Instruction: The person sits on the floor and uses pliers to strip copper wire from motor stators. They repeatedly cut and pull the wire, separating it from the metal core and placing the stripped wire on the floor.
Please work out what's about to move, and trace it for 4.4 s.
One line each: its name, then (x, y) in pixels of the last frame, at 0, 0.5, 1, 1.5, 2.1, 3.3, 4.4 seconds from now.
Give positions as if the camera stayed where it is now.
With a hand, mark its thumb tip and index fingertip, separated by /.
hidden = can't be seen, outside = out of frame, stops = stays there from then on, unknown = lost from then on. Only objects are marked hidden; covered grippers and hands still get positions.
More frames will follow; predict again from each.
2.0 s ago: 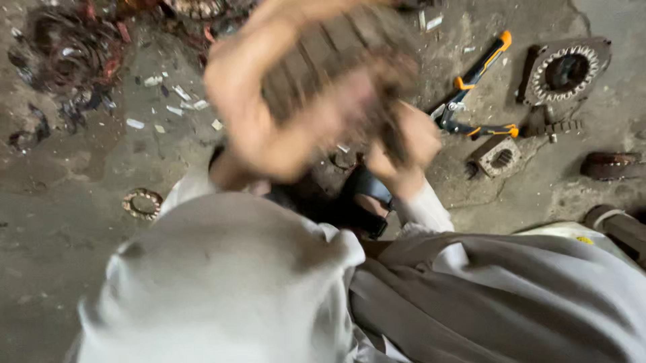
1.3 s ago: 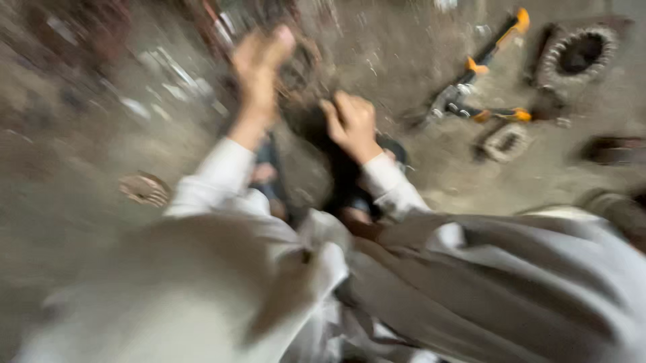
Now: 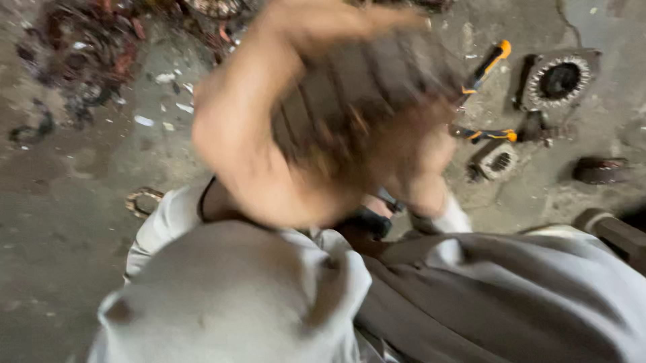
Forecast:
motor stator with copper windings: (363, 106) (348, 90) (339, 104) (330, 54) (319, 80) (330, 121) (313, 122)
needle-nose pliers with green grip: (379, 138) (378, 136) (357, 133) (348, 132) (359, 113) (372, 150) (335, 129)
left hand: (345, 98)/(328, 69) (340, 107)/(331, 87) (358, 65)/(348, 58) (321, 46)/(327, 27) (338, 91)/(333, 43) (319, 108)/(327, 97) (353, 91)/(328, 102)
right hand: (364, 129)/(369, 122) (365, 139)/(372, 144) (347, 130)/(351, 121) (331, 133)/(346, 159) (359, 120)/(365, 108) (365, 150)/(369, 142) (333, 134)/(328, 110)

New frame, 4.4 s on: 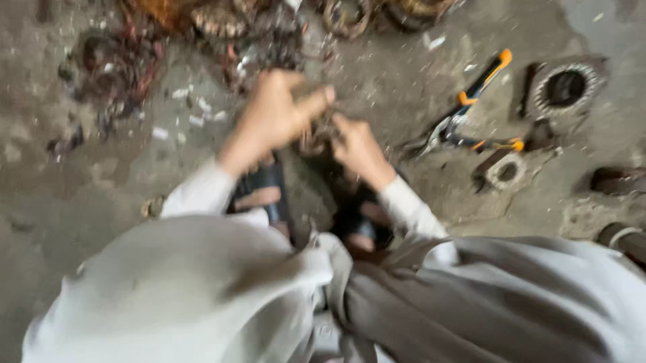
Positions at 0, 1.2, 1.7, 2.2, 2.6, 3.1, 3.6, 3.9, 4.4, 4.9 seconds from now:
motor stator with copper windings: (311, 121) (341, 116) (351, 56) (327, 60) (338, 76) (320, 77) (325, 67) (327, 103) (299, 81) (318, 105)
needle-nose pliers with green grip: (335, 131) (372, 137) (346, 110) (356, 113) (377, 123) (351, 122) (369, 117) (362, 132) (377, 121) (340, 116)
left hand: (347, 91)/(325, 102) (357, 80)/(358, 86) (332, 30)/(345, 28) (342, 86)/(319, 40) (333, 108)/(309, 70) (328, 55)/(316, 35) (366, 26)/outside (338, 25)/(338, 24) (325, 40)/(313, 27) (352, 74)/(338, 62)
right hand: (333, 137)/(329, 113) (365, 136)/(362, 123) (330, 115)/(349, 127) (349, 119)/(351, 111) (357, 127)/(358, 116) (350, 115)/(352, 92) (361, 115)/(365, 106) (355, 109)/(350, 94) (363, 117)/(373, 118) (340, 129)/(344, 111)

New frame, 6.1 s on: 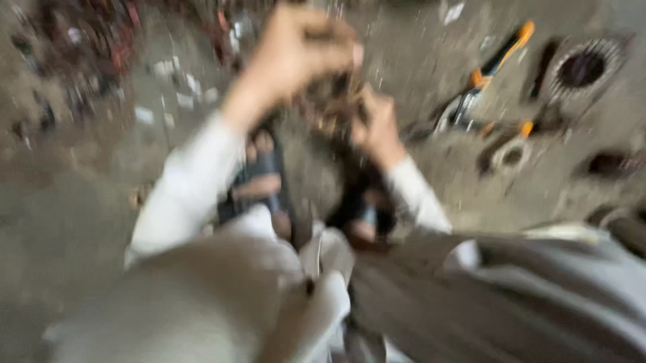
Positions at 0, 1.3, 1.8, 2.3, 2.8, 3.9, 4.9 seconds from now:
motor stator with copper windings: hidden (340, 95) (342, 101) (362, 121) (350, 116) (354, 83) (359, 81)
needle-nose pliers with green grip: (358, 111) (384, 105) (377, 111) (388, 158) (393, 158) (383, 143) (382, 126)
right hand: (350, 111)/(351, 95) (382, 113)/(394, 110) (384, 127)/(391, 119) (378, 148)/(383, 126) (386, 150)/(395, 150) (378, 146)/(374, 134) (368, 123)/(369, 110)

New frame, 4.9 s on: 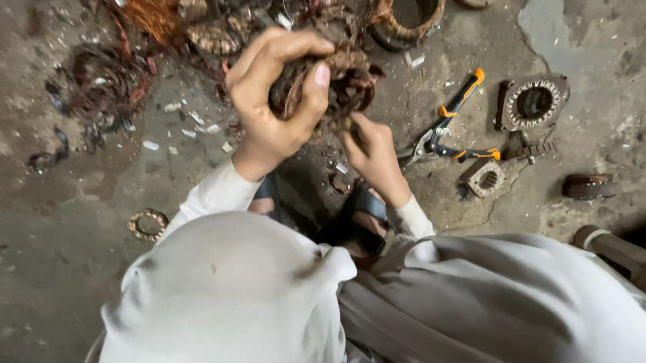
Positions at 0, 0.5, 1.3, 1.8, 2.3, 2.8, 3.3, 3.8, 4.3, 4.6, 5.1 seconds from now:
motor stator with copper windings: (325, 89) (329, 102) (375, 107) (343, 91) (290, 73) (294, 61) (308, 96) (312, 81) (330, 57) (343, 59) (352, 59)
needle-nose pliers with green grip: (355, 136) (355, 146) (386, 163) (349, 135) (369, 123) (338, 111) (342, 152) (355, 117) (356, 134) (359, 135) (361, 125)
left hand: (315, 68)/(316, 48) (317, 85)/(319, 69) (353, 75)/(359, 65) (334, 62)/(336, 54) (257, 56)/(257, 49) (266, 52)/(265, 47) (296, 98)/(283, 73) (307, 47)/(300, 49) (328, 31)/(314, 27) (345, 36)/(329, 42) (357, 37)/(333, 35)
right hand: (342, 134)/(342, 122) (341, 139)/(343, 131) (362, 152)/(361, 143) (349, 149)/(363, 165) (367, 156)/(353, 123) (356, 151)/(339, 140) (364, 184)/(356, 168) (371, 136)/(371, 124) (367, 161)/(351, 147) (375, 167)/(355, 153) (372, 152)/(356, 140)

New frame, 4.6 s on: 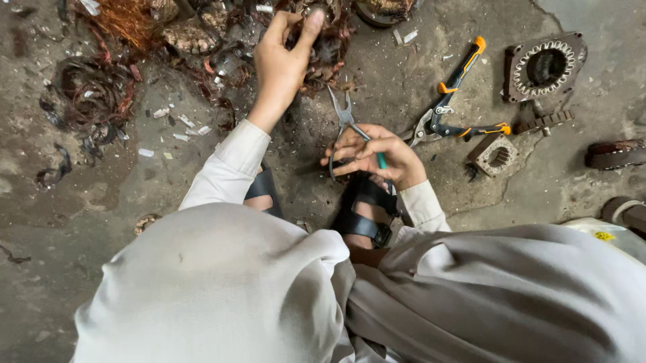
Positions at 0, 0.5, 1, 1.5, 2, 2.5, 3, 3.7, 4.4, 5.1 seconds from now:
motor stator with copper windings: (321, 45) (329, 44) (335, 56) (339, 40) (332, 58) (351, 37) (337, 39) (335, 57) (313, 72) (316, 57)
needle-nose pliers with green grip: (346, 123) (346, 113) (355, 116) (481, 64) (358, 118) (390, 65) (380, 144) (355, 127) (351, 132) (349, 126)
small clump of copper wire: hidden hidden hidden (495, 10) (386, 43) stops
left hand: (319, 21)/(306, 30) (330, 20)/(307, 22) (347, 28)/(334, 36) (342, 15)/(328, 39) (345, 31)/(332, 32) outside/(340, 16) (335, 20)/(319, 26) (325, 59)/(317, 17) (327, 57)/(312, 46) (313, 41)/(304, 25)
right hand: (366, 154)/(344, 142) (361, 139)/(343, 129) (365, 154)/(348, 121) (448, 91)/(467, 66) (375, 148)/(354, 135) (395, 85)/(400, 72) (383, 162)/(377, 137) (376, 155)/(356, 140) (362, 162)/(346, 141) (359, 144)/(359, 147)

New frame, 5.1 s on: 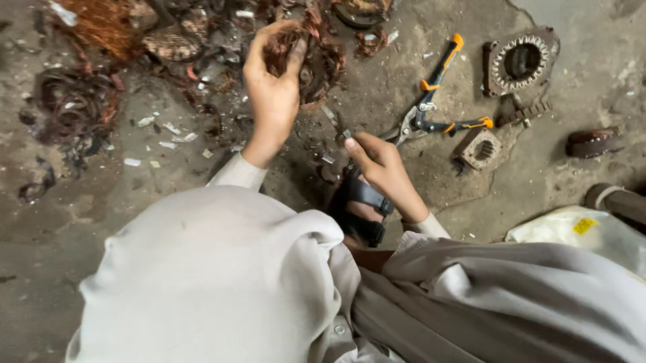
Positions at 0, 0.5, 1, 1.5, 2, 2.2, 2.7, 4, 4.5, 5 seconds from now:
motor stator with copper windings: (305, 63) (281, 81) (282, 92) (294, 105) (288, 104) (266, 56) (285, 101) (296, 136) (305, 102) (234, 58)
needle-nose pliers with green grip: (341, 129) (325, 130) (324, 137) (330, 141) (332, 146) (343, 130) (336, 138) (360, 182) (354, 151) (370, 124)
left hand: (301, 46)/(291, 31) (275, 74)/(262, 60) (272, 81)/(255, 72) (278, 58)/(263, 45) (273, 67)/(248, 50) (260, 63)/(240, 50) (274, 92)/(268, 70) (292, 100)/(279, 83) (299, 92)/(285, 76) (213, 60)/(183, 55)
right hand: (351, 147)/(352, 150) (325, 141)/(331, 137) (322, 147)/(325, 141) (310, 130)/(311, 127) (313, 133)/(322, 134) (336, 138)/(341, 137) (333, 143)/(333, 139) (337, 166)/(341, 158) (337, 154)/(347, 157) (369, 136)/(353, 121)

